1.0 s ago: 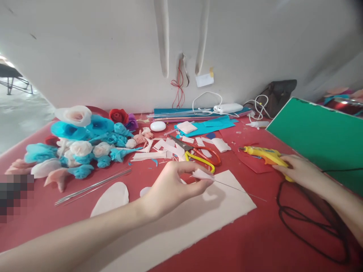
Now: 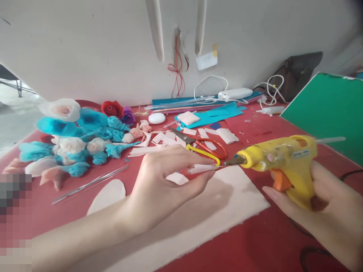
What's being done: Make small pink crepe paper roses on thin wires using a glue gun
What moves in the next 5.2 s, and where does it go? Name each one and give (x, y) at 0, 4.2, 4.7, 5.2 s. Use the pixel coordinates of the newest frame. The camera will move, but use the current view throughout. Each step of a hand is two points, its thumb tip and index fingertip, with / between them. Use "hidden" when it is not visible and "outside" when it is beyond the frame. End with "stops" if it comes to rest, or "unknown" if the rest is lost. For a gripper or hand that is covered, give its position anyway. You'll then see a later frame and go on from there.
left hand: (210, 170)/(217, 170) (210, 173)/(218, 171) (208, 172)/(217, 171) (211, 172)/(204, 182)

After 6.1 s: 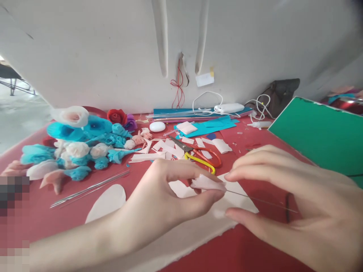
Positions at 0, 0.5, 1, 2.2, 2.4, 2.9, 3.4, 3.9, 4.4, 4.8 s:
pink crepe paper rosebud on thin wire: (208, 184) (210, 186) (209, 187) (209, 188) (209, 187) (210, 187) (213, 192) (207, 185) (200, 174) (202, 155)
yellow hot glue gun: (270, 157) (254, 153) stops
left hand: (215, 191)/(226, 196) (223, 195)/(231, 203) (226, 196)/(233, 205) (228, 196)/(227, 205) (227, 196)/(230, 204) (227, 198)/(228, 186) (226, 202)/(230, 194) (217, 192)/(222, 186) (212, 179)/(216, 179) (216, 180)/(218, 181)
right hand: (229, 199)/(235, 187) (231, 191)/(232, 190) (232, 190)/(231, 192) (230, 194)/(232, 198) (231, 194)/(233, 199) (233, 195)/(230, 194) (230, 193)/(227, 179) (230, 190)/(225, 197) (227, 182)/(221, 194) (216, 176)/(218, 195)

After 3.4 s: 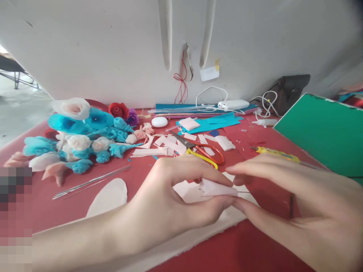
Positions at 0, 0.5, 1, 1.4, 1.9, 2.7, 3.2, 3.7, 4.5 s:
pink crepe paper rosebud on thin wire: (218, 189) (211, 182) (204, 171) (206, 150) (205, 154) (198, 143) (201, 142) (202, 142) (212, 135)
left hand: (232, 200)/(236, 192) (222, 190)/(227, 183) (217, 176)/(221, 176) (221, 176)/(223, 178) (215, 174)/(219, 188) (210, 161)/(209, 174) (213, 167)/(216, 170) (206, 158)/(210, 174) (202, 152)/(203, 162)
right hand: (236, 191)/(233, 176) (236, 188)/(230, 195) (232, 180)/(225, 192) (221, 173)/(223, 192) (210, 179)/(207, 195) (207, 178)/(203, 193) (205, 174)/(200, 186) (208, 176)/(204, 189) (212, 171)/(207, 182)

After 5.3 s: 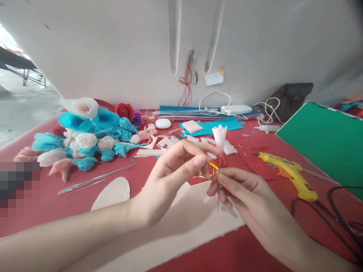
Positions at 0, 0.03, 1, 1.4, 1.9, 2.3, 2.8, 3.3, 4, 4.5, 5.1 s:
pink crepe paper rosebud on thin wire: (220, 138) (219, 138) (220, 141) (222, 140) (232, 137) (244, 136) (250, 133) (252, 131) (251, 130) (246, 129) (249, 129)
left hand: (203, 155)/(209, 168) (204, 155)/(208, 168) (210, 160)/(207, 171) (202, 153)/(203, 165) (210, 163)/(220, 166) (211, 166)/(214, 169) (207, 163)/(217, 155) (209, 159)/(211, 168) (191, 148)/(217, 155) (207, 169)/(210, 156) (177, 121)/(217, 135)
right hand: (217, 174)/(212, 186) (217, 174)/(211, 185) (213, 177)/(208, 189) (214, 174)/(209, 185) (222, 169)/(214, 178) (224, 165)/(217, 174) (230, 159)/(222, 168) (233, 158)/(225, 166) (231, 157)/(223, 166) stops

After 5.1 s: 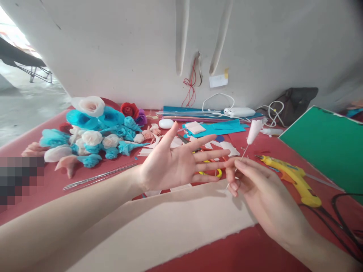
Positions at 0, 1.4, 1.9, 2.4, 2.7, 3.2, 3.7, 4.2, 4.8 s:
pink crepe paper rosebud on thin wire: (254, 131) (246, 139) (246, 139) (223, 161) (193, 204) stops
left hand: (183, 121)/(222, 136) (208, 164)/(207, 162) (209, 169)/(199, 162) (208, 166)/(205, 156) (206, 166)/(198, 156) (201, 162)/(193, 150) (200, 162)/(200, 149) (199, 168)/(201, 169) (183, 178)/(187, 167)
right hand: (234, 160)/(226, 169) (227, 170)/(218, 178) (228, 171)/(220, 180) (225, 179)/(214, 183) (226, 186)/(216, 184) (192, 168)/(187, 162) (201, 151)/(202, 161) (203, 148)/(201, 151) (133, 196)/(137, 181)

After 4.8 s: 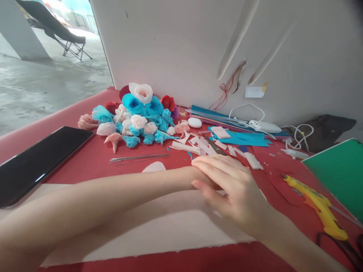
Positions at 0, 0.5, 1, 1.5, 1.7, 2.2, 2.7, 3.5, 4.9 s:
left hand: (224, 175)/(228, 167) (225, 173)/(224, 159) (228, 174)/(230, 179) (229, 176)/(232, 178) (230, 177)/(232, 180) (225, 179)/(227, 183) (237, 175)/(244, 173) (262, 201)/(284, 190) (248, 131)/(244, 137)
right hand: (196, 181)/(193, 169) (181, 167)/(184, 183) (230, 135)/(221, 120) (222, 153)/(217, 159) (232, 142)/(233, 151) (231, 147)/(220, 142) (248, 132)/(237, 129) (239, 173)/(223, 155) (248, 172)/(233, 163)

